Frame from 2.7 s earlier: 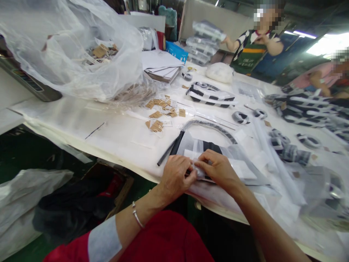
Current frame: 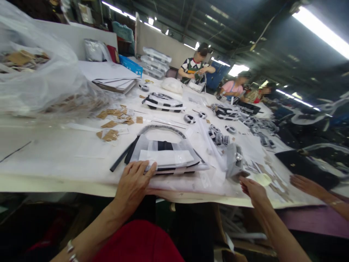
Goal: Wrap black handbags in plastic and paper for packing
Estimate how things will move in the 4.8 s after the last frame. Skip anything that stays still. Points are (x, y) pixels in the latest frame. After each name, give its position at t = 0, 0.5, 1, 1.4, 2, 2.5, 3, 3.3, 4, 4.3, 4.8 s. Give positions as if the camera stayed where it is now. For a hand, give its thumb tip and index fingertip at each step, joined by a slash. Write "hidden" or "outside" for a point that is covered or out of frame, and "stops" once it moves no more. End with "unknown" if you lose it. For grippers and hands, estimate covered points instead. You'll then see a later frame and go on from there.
strip of clear tape: (240, 177) (250, 175) (229, 177) (208, 179) (145, 154) (147, 157) (148, 160) (150, 153) hidden hidden hidden
left hand: (149, 174)/(156, 164) (147, 175)/(155, 165) (146, 174)/(156, 165) (147, 176)/(157, 165) (150, 177)/(156, 164) (151, 177)/(156, 166) (150, 174)/(155, 164) (149, 175)/(155, 164) (159, 169)/(158, 154) (161, 173)/(155, 152) (162, 174)/(155, 152)
right hand: (239, 178)/(242, 182) (252, 174)/(255, 174) unknown

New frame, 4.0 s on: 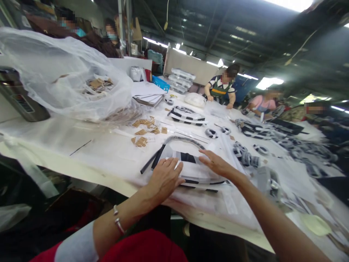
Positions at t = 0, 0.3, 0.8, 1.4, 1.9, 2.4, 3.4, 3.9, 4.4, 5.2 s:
left hand: (183, 179)/(182, 164) (183, 183)/(179, 162) (185, 185)/(179, 161) (181, 158)/(176, 157) (171, 160)/(172, 152) (159, 154)/(164, 153) (157, 179)/(164, 164) (157, 178)/(164, 165) (167, 140)/(164, 147) (171, 164)/(165, 161)
right hand: (199, 156)/(198, 150) (201, 167)/(200, 157) (202, 170)/(201, 162) (200, 163)/(199, 162) (207, 165)/(204, 161) (225, 170)/(217, 167) (222, 168)/(218, 166) (204, 168)/(203, 162) (205, 169)/(210, 160) (210, 168)/(218, 154)

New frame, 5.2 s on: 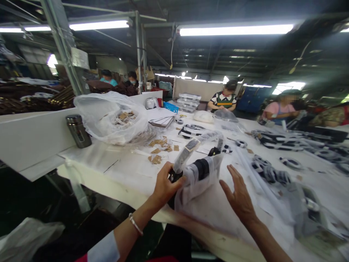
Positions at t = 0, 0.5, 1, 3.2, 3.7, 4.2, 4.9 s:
left hand: (182, 176)/(177, 173) (179, 187)/(175, 170) (183, 194)/(177, 178) (211, 153)/(212, 153) unknown
right hand: (222, 182)/(228, 166) (214, 200)/(213, 193) (224, 171)/(218, 160) (214, 154)/(210, 154) (211, 155)/(211, 156) (227, 162)/(228, 159) (219, 167)/(218, 164)

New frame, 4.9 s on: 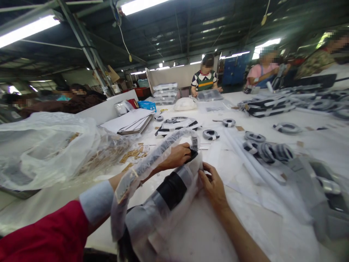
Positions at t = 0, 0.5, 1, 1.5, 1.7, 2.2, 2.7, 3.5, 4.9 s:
left hand: (191, 156)/(188, 163) (190, 156)/(185, 163) (189, 154)/(187, 159) (189, 157)/(190, 163) (188, 156)/(188, 163) (191, 157)/(195, 157) (189, 162)/(193, 160) (189, 164)/(188, 166) (185, 163)/(187, 161)

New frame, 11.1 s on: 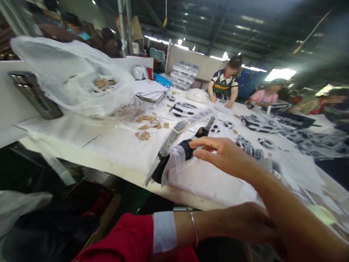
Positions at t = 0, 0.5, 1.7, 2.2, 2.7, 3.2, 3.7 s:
black handbag wrapped in white paper: (179, 155) (182, 156) (184, 156) (190, 152) stops
small brown paper tag: (143, 135) (143, 135) (143, 135) (143, 135) (145, 137) (144, 136) (137, 140)
right hand: (196, 151)/(190, 146) (205, 151)/(196, 145) (205, 184)/(203, 181) unknown

